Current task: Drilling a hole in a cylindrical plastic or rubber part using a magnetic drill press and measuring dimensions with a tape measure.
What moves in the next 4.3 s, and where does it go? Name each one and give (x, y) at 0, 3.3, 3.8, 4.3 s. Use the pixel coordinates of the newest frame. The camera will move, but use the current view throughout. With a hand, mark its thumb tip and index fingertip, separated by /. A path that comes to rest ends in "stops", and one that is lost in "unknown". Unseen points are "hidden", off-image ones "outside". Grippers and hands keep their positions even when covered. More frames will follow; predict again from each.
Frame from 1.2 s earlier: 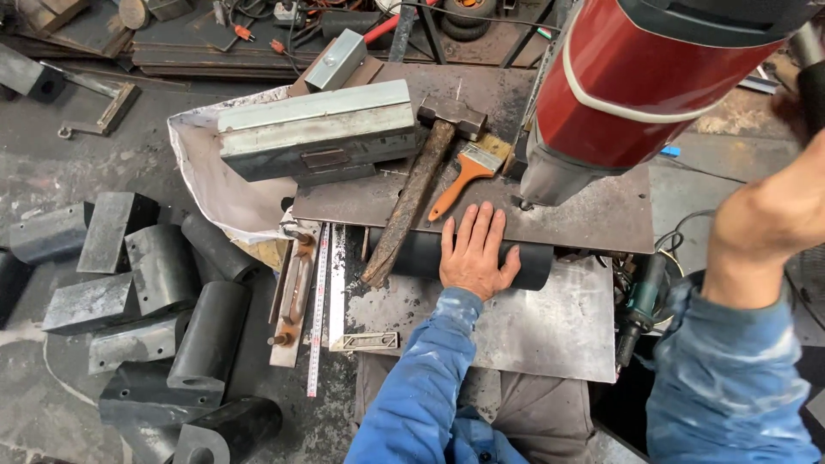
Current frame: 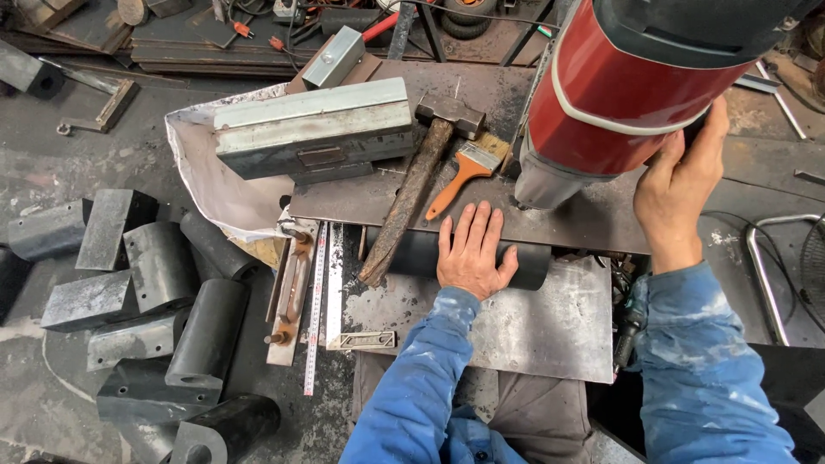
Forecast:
wooden-handled hammer: (418, 177) (418, 177) (414, 192) (411, 211)
left hand: (511, 247)/(496, 212) (511, 195)/(500, 166) (454, 120)/(457, 96) (477, 148)/(495, 124)

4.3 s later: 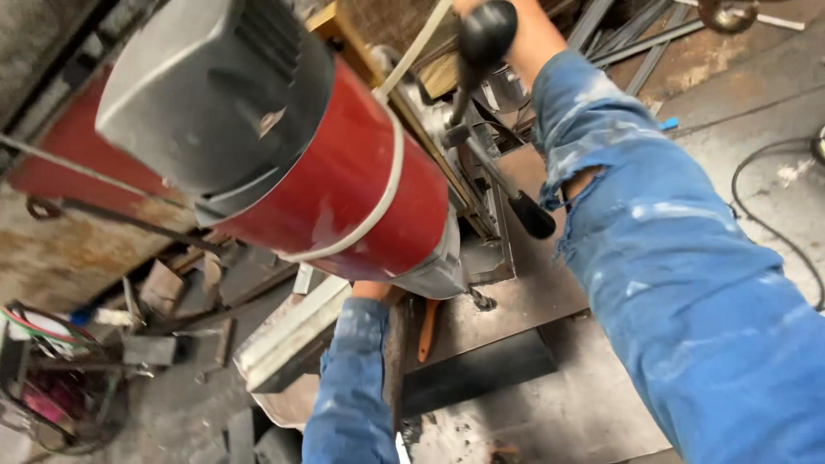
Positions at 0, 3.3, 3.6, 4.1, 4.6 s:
wooden-handled hammer: (397, 333) hidden (412, 265) (639, 26) (587, 12)
red magnetic drill with feed handle: (329, 180) (310, 141) (289, 146) (235, 120) (179, 148)
right hand: (470, 16)/(465, 37) outside outside outside (442, 68)/(438, 40)

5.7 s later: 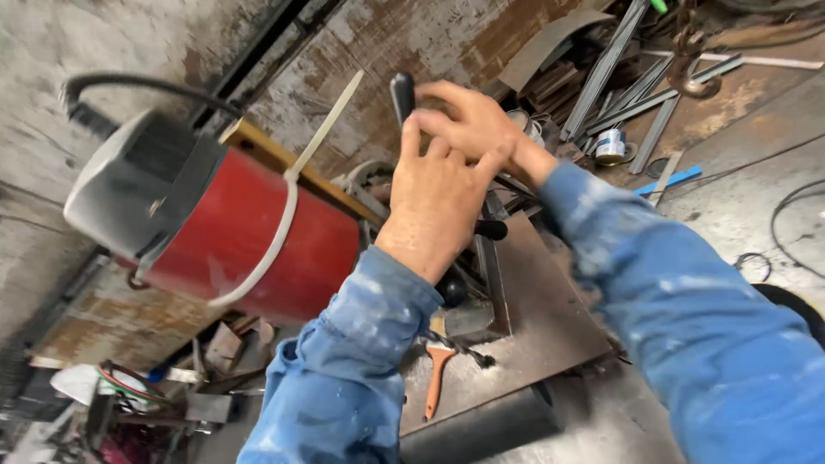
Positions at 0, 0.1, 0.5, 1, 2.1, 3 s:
black rubber cylindrical part: (480, 430) (480, 430) (480, 430) outside outside outside
red magnetic drill with feed handle: (258, 232) (276, 226) (417, 265) (417, 265) (417, 265) hidden
left hand: (464, 184)/(496, 138) (468, 192)/(501, 144) (452, 408)/(445, 383) outside (579, 434)/(568, 405) outside/(556, 461)
right hand: (425, 120)/(421, 92) (478, 149)/(472, 126) (576, 333)/(575, 330) (538, 414)/(553, 392) outside outside

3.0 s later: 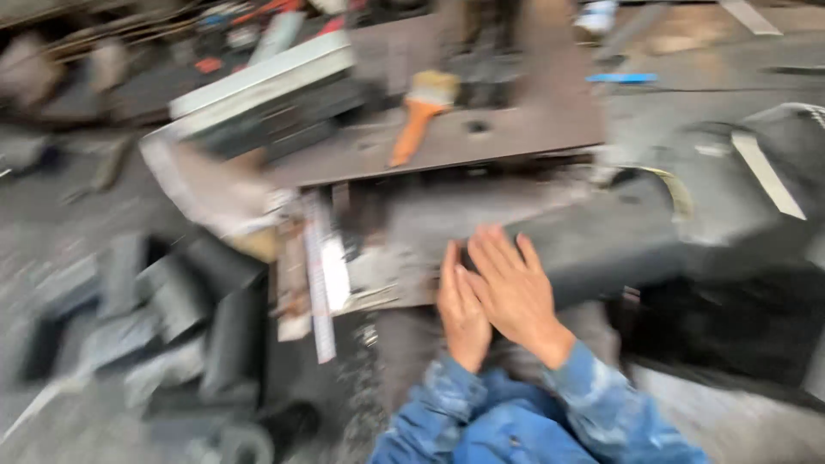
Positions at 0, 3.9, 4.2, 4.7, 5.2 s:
black rubber cylindrical part: (586, 247) hidden (528, 377) (676, 294) (733, 282)
rusty steel jig plate with bolts: (291, 277) hidden (503, 187) (585, 194) (572, 205)
left hand: (461, 271)/(456, 246) (459, 212)/(453, 204) (470, 248)/(464, 238) (549, 203)/(529, 208) (529, 221)/(510, 227)
right hand: (477, 282)/(476, 247) (284, 359)/(270, 256) (554, 223)/(598, 178) (584, 270)/(630, 237) (586, 273)/(633, 243)

